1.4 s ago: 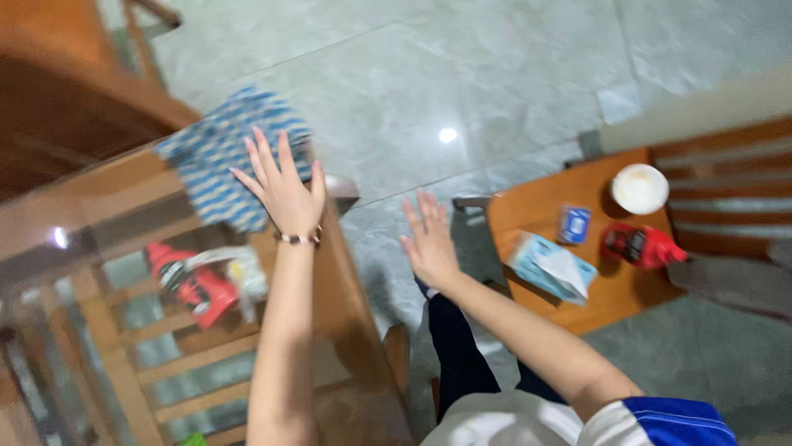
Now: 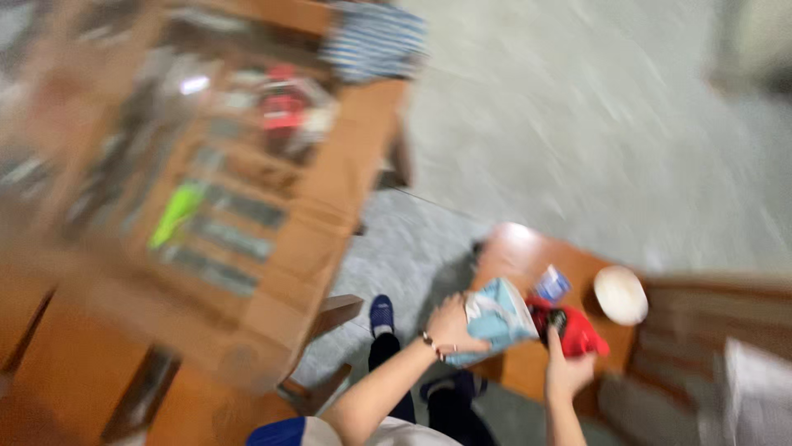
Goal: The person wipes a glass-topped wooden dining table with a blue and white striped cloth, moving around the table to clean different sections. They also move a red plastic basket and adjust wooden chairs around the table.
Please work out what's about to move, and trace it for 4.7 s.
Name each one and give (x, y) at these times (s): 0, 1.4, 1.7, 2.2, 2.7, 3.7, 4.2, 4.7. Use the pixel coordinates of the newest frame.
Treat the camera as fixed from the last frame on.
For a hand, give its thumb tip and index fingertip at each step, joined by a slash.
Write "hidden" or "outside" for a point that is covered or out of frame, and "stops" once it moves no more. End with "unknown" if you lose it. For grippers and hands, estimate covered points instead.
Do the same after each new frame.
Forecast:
light blue tissue pack: (495, 320) (221, 236) stops
red chili sauce bottle: (567, 328) (252, 182) stops
small white bowl: (620, 295) (620, 295) (620, 295) (620, 295) (620, 295) (614, 288) (606, 279) (560, 261)
small blue box: (552, 284) (552, 284) (552, 284) (552, 284) (552, 284) (556, 281) (557, 279) (542, 259)
left hand: (485, 344)/(473, 295) (224, 248)/(174, 204) (300, 283)/(291, 243) (506, 324)/(509, 296) (544, 305)/(551, 263) (545, 295)/(561, 260) (542, 290)/(558, 256) (528, 278)/(542, 237)
right hand: (553, 326)/(581, 326) (257, 212)/(281, 167) (405, 280)/(428, 266) (567, 320)/(585, 327) (578, 295)/(634, 276) (587, 299)/(629, 263) (582, 294)/(620, 250) (537, 280)/(567, 229)

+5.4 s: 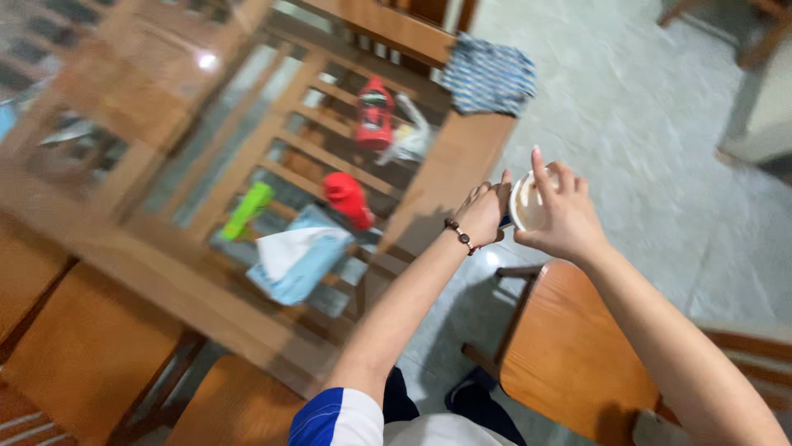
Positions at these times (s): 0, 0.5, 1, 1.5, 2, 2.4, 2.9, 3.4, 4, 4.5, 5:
blue and white striped cloth: (489, 77) (489, 77) (489, 77) (489, 77) (489, 77) (489, 77) (489, 77) (493, 56) (558, 34) outside outside
small white bowl: (540, 201) (343, 88) (244, 140) (237, 146) (228, 142) (214, 139) (214, 139) (214, 139) (214, 139) hidden hidden
small blue box: (505, 208) (345, 130) (268, 187) (279, 208) (265, 208) (261, 215) (261, 215) (261, 215) hidden hidden hidden
left hand: (497, 233)/(504, 172) (344, 143)/(320, 66) (279, 200)/(250, 148) (288, 234)/(264, 185) (288, 225)/(251, 182) (219, 186)/(196, 166) (389, 178)/(373, 147) (538, 140)/(529, 112) (554, 26)/(547, 7) outside outside
right hand: (521, 238)/(537, 154) (351, 148)/(314, 16) (253, 179)/(211, 102) (244, 179)/(206, 123) (238, 173)/(196, 119) (216, 140)/(212, 96) (411, 105)/(418, 92) (463, 109)/(482, 62) (557, 66)/(563, 51) outside outside

